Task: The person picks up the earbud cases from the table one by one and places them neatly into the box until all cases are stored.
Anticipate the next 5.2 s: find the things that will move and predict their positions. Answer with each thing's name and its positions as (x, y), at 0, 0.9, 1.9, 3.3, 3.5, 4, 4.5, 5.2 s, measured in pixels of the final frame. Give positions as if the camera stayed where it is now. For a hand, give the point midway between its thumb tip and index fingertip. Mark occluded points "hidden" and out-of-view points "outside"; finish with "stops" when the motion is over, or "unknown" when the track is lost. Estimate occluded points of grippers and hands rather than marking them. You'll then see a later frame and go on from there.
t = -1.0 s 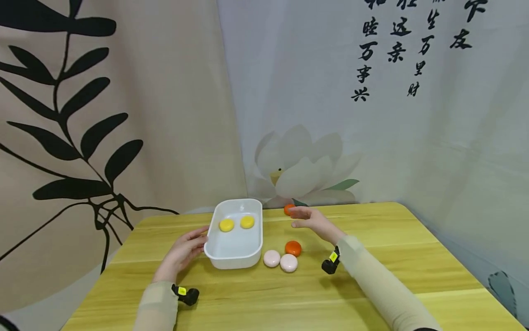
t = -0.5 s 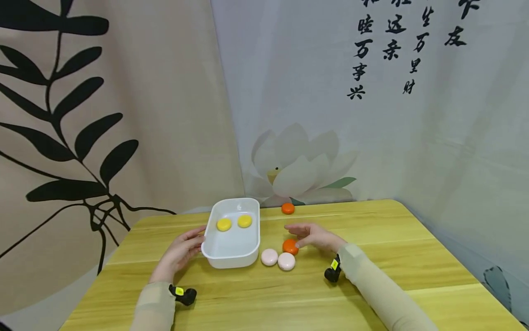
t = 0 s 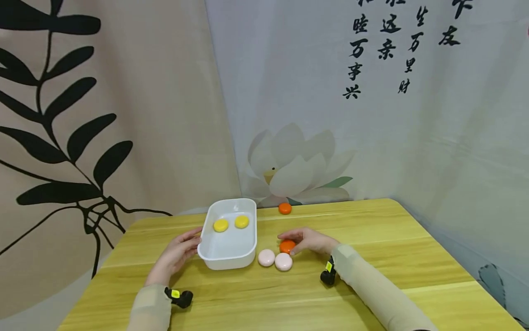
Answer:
orange round earbud case: (288, 246) (288, 247) (286, 246) (284, 221) (283, 218) (279, 211) (274, 203) (268, 201)
right hand: (279, 244) (281, 248) (280, 248) (277, 221) (276, 218) (271, 212) (266, 205) (260, 202)

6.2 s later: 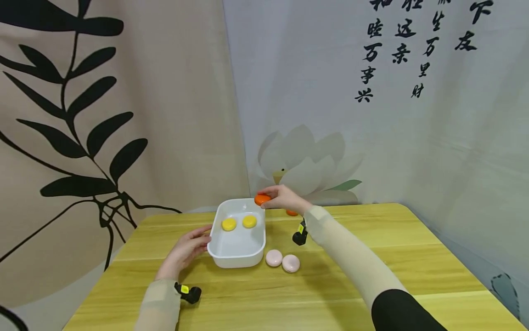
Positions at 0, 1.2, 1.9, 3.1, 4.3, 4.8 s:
orange round earbud case: (262, 200) (249, 191) (244, 192) (240, 195) (240, 208) (239, 211)
right hand: (254, 200) (241, 192) (236, 192) (233, 194) (232, 207) (232, 212)

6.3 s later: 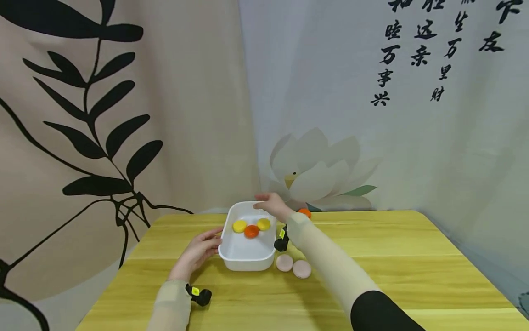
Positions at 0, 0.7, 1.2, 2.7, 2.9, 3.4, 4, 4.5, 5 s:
pink round earbud case: (302, 268) (302, 268) (302, 268) (302, 269) (302, 268) (302, 267) (302, 261) (299, 249) (298, 239)
right hand: (250, 201) (282, 217) (294, 250) (294, 269) (294, 269) (294, 267) (295, 262) (293, 249) (290, 239)

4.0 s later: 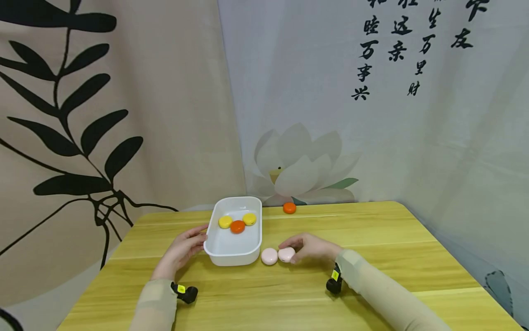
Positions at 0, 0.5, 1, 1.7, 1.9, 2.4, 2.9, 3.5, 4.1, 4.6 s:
pink round earbud case: (286, 254) (284, 242) (282, 233) (282, 225) (281, 221) (278, 213) (275, 206) (271, 202) (266, 197) (264, 193)
right hand: (280, 255) (277, 243) (275, 233) (276, 225) (275, 221) (272, 214) (269, 207) (264, 202) (260, 198) (258, 195)

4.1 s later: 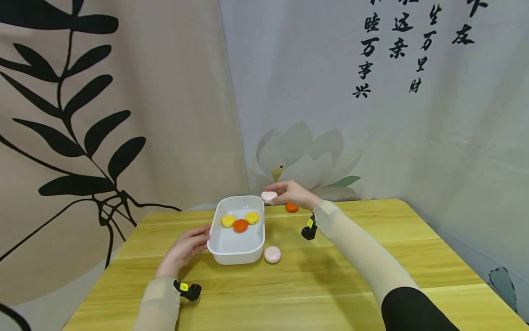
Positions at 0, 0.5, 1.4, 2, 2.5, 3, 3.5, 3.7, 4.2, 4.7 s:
pink round earbud case: (269, 196) (266, 192) (258, 192) (252, 189) (248, 190) (245, 192) (244, 192) (242, 193) (242, 196) (242, 199)
right hand: (262, 197) (260, 193) (251, 192) (245, 190) (241, 191) (238, 192) (236, 192) (235, 193) (234, 195) (234, 198)

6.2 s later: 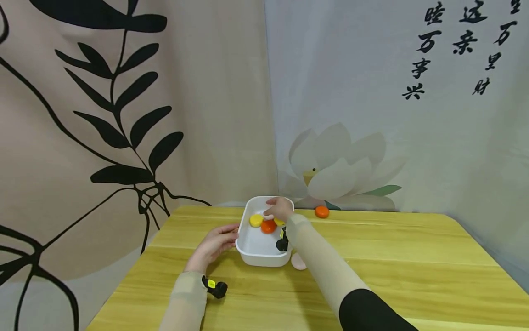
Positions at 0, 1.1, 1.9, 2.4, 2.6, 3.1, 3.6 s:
right hand: (260, 209) (286, 196) (295, 247) (294, 257) stops

